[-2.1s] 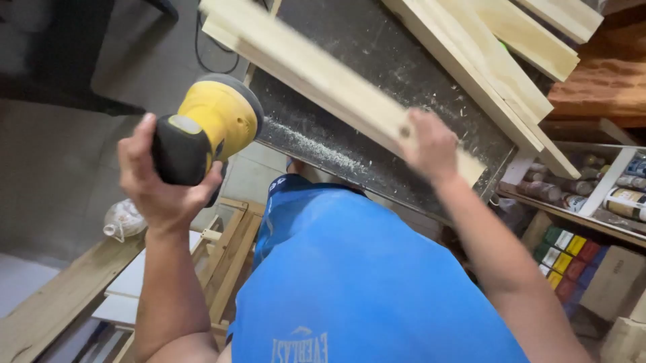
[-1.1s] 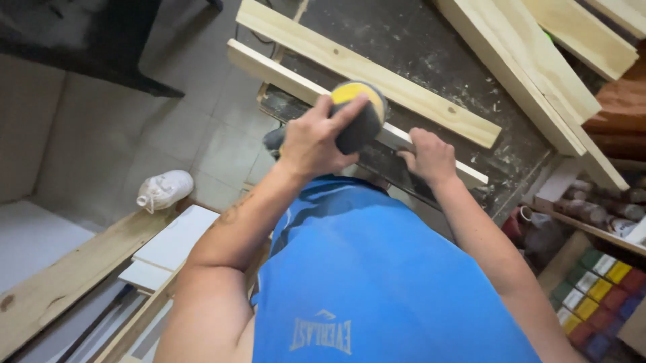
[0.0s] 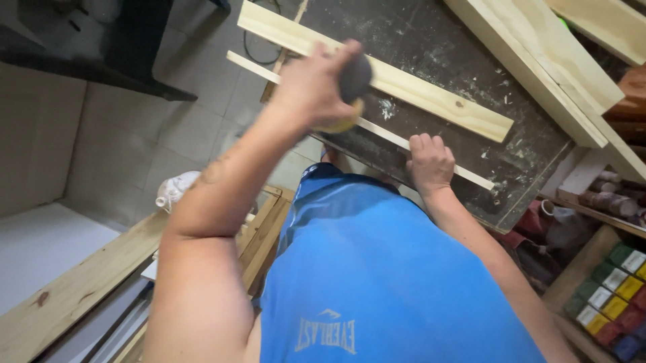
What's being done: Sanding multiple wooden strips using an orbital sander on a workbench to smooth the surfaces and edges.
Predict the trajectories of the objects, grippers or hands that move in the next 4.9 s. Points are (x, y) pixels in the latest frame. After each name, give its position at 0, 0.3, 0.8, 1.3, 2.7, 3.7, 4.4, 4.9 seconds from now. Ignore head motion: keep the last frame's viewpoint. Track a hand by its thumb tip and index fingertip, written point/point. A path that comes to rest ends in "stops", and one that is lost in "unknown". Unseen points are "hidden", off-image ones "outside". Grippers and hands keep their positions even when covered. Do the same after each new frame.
yellow and black orbital sander: (345, 89) (364, 109) (268, 71) (376, 106) (377, 126) (506, 169) (489, 159) (481, 159)
pale wooden strip: (361, 124) (383, 135) (362, 122) (373, 126) (365, 112) (376, 107) (371, 104) (369, 93)
left hand: (359, 105)/(360, 47) (363, 137)/(379, 74) (270, 81)/(239, 18) (370, 124)/(378, 57) (368, 151)/(380, 94) (479, 191)/(536, 147) (461, 188)/(519, 141) (451, 201)/(529, 168)
right hand: (401, 144)/(417, 149) (421, 162)/(417, 153) (420, 154)/(413, 149) (474, 175)/(481, 172) (463, 179)/(479, 160) (466, 162)/(477, 170) (464, 167)/(472, 159) (473, 173)/(474, 161)

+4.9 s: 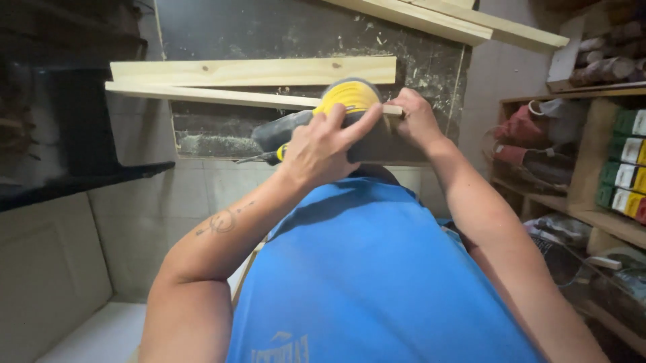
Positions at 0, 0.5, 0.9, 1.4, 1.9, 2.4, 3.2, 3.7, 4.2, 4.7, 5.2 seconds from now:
yellow and black orbital sander: (345, 116) (224, 108) (247, 106) (196, 97) (82, 82) (191, 88) (73, 81) (177, 93) (132, 84) (96, 145) (109, 156)
pale wooden strip: (254, 99) (265, 99) (240, 98) (243, 98) (237, 103) (244, 107) (243, 96) (245, 94) (242, 86) (220, 61) (181, 11)
pale wooden strip: (254, 72) (254, 72) (254, 72) (254, 72) (254, 72) (254, 72) (254, 72) (254, 72) (254, 72) (230, 52) (198, 28)
left hand: (351, 164)/(381, 105) (229, 139)/(199, 81) (254, 141)/(230, 79) (209, 126)/(166, 72) (88, 91)/(25, 51) (212, 106)/(178, 49) (84, 93)/(19, 48) (200, 118)/(157, 63) (153, 112)/(95, 62) (117, 164)/(33, 141) (120, 175)/(48, 157)
right hand: (393, 121)/(386, 111) (387, 119)/(381, 113) (386, 118)/(380, 104) (360, 121)/(363, 110) (377, 120)/(365, 118) (374, 119)/(360, 115) (385, 118)/(371, 111) (365, 111)/(376, 112) (361, 118)/(371, 103) (340, 92)/(340, 54) (333, 42)/(323, 20)

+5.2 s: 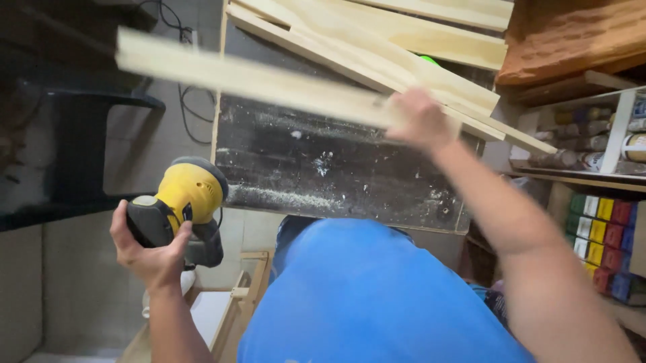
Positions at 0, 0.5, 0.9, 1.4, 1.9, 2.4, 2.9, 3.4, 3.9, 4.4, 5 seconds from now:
yellow and black orbital sander: (179, 205) (180, 212) (195, 202) (194, 213) (194, 223) (194, 222) (291, 171) (269, 144) (232, 97) (350, 152) (219, 118)
pale wooden strip: (283, 89) (422, 3) (474, 55) (474, 55) (474, 55) (474, 55) (474, 55) hidden hidden hidden hidden
pale wooden strip: (283, 99) (417, 16) (467, 61) (467, 61) (467, 61) (467, 61) (467, 61) hidden hidden hidden hidden
pale wooden strip with a dark knot: (358, 73) (358, 73) (364, 78) (314, 149) (300, 140) (318, 154) (330, 166) (335, 166) (338, 164) (342, 172) (338, 161)
pale wooden strip: (419, 84) (419, 84) (418, 88) (369, 159) (332, 111) (329, 140) (337, 144) (342, 147) (346, 145) (366, 154) (347, 143)
left hand: (184, 224)/(123, 204) (188, 234)/(122, 216) (206, 223)/(140, 201) (203, 231)/(137, 210) (203, 244)/(146, 221) (206, 242)/(145, 216) (302, 194)/(284, 150) (275, 156)/(260, 108) (241, 98)/(210, 56) (350, 174)/(360, 127) (224, 125)/(199, 84)
right hand: (388, 123)/(382, 106) (429, 36)/(451, 20) (404, 105)/(408, 86) (355, 171)/(356, 153) (328, 128)/(338, 100) (349, 186)/(357, 138) (365, 190)/(384, 149) (365, 193)/(388, 152) stops

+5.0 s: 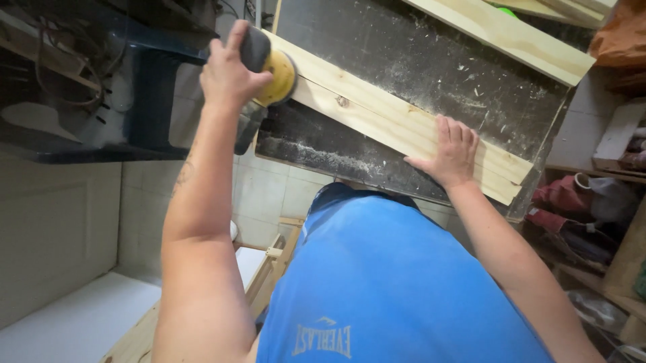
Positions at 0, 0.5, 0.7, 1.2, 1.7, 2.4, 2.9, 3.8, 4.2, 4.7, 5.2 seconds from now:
yellow and black orbital sander: (262, 64) (353, 96) (400, 119) (346, 106) (470, 141) (402, 105) (492, 129) (439, 139) (516, 169) (547, 161) (436, 116)
pale wooden strip with a dark knot: (378, 126) (383, 135) (379, 138) (381, 130) (371, 129) (394, 136) (375, 124) (384, 128) (391, 131) (390, 128) (397, 134)
pale wooden strip: (391, 106) (394, 113) (361, 98) (394, 109) (385, 109) (411, 118) (395, 104) (400, 106) (412, 112) (409, 109) (408, 108)
left hand: (267, 72)/(246, 26) (373, 105)/(361, 64) (392, 146)/(415, 90) (343, 125)/(341, 69) (473, 156)/(491, 112) (391, 124)/(403, 70) (482, 148)/(513, 98) (420, 162)/(451, 109) (498, 193)/(544, 154) (532, 173)/(578, 139) (435, 133)/(447, 80)
right hand: (404, 161)/(439, 118) (403, 163)/(439, 117) (410, 162)/(438, 117) (469, 183)/(509, 142) (464, 184)/(507, 145) (463, 185)/(509, 145) (467, 185)/(513, 147) (484, 196)/(528, 154) (488, 193)/(530, 154) (488, 194)/(542, 152) (495, 196)/(527, 154)

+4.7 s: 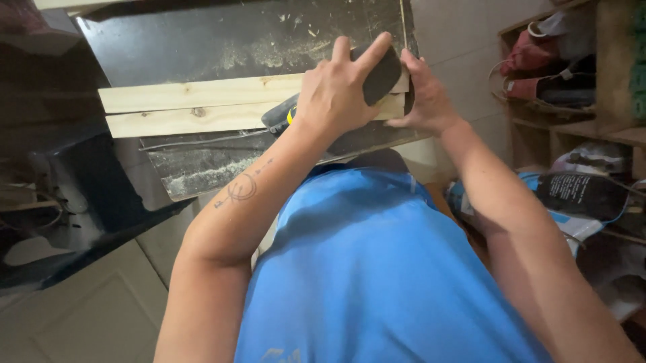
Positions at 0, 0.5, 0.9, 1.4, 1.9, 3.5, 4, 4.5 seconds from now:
yellow and black orbital sander: (378, 76) (254, 93) (155, 101) (96, 120) (180, 127) (104, 244) (101, 273) (150, 282)
pale wooden strip with a dark knot: (252, 116) (264, 118) (258, 112) (238, 110) (249, 115) (264, 89) (143, 13) (175, 123)
pale wooden strip: (252, 91) (254, 89) (253, 89) (234, 86) (246, 89) (250, 66) (116, 30) (174, 143)
left hand: (377, 93)/(386, 37) (268, 107)/(233, 55) (161, 112)/(111, 70) (102, 123)/(42, 97) (198, 126)/(161, 95) (121, 256)/(53, 253) (121, 279)/(61, 289) (170, 286)/(123, 297)
right hand: (385, 123)/(401, 55) (385, 124)/(388, 66) (389, 126)/(386, 69) (353, 129)/(366, 58) (349, 125)/(353, 61) (287, 106)/(247, 52) (158, 28)/(166, 91) (225, 140)/(215, 166)

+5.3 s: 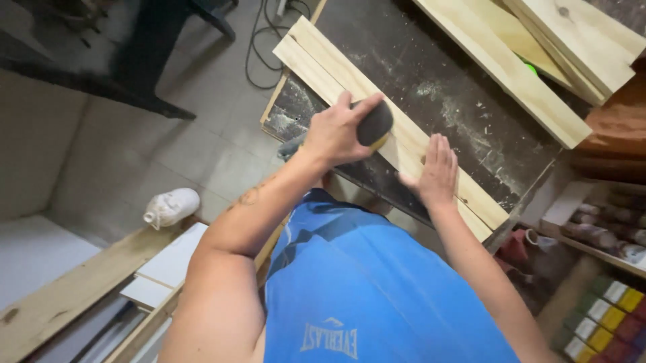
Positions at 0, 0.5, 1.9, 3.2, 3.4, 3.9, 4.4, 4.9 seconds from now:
yellow and black orbital sander: (370, 123) (330, 79) (343, 44) (339, 50) (303, 32) (351, 79) (355, 100) (313, 60)
pale wooden strip with a dark knot: (401, 121) (403, 125) (412, 133) (412, 132) stops
left hand: (367, 151)/(382, 95) (330, 100)/(331, 42) (343, 57)/(349, 3) (336, 68)/(344, 10) (303, 41)/outside (353, 99)/(355, 41) (355, 121)/(363, 67) (313, 75)/(310, 18)

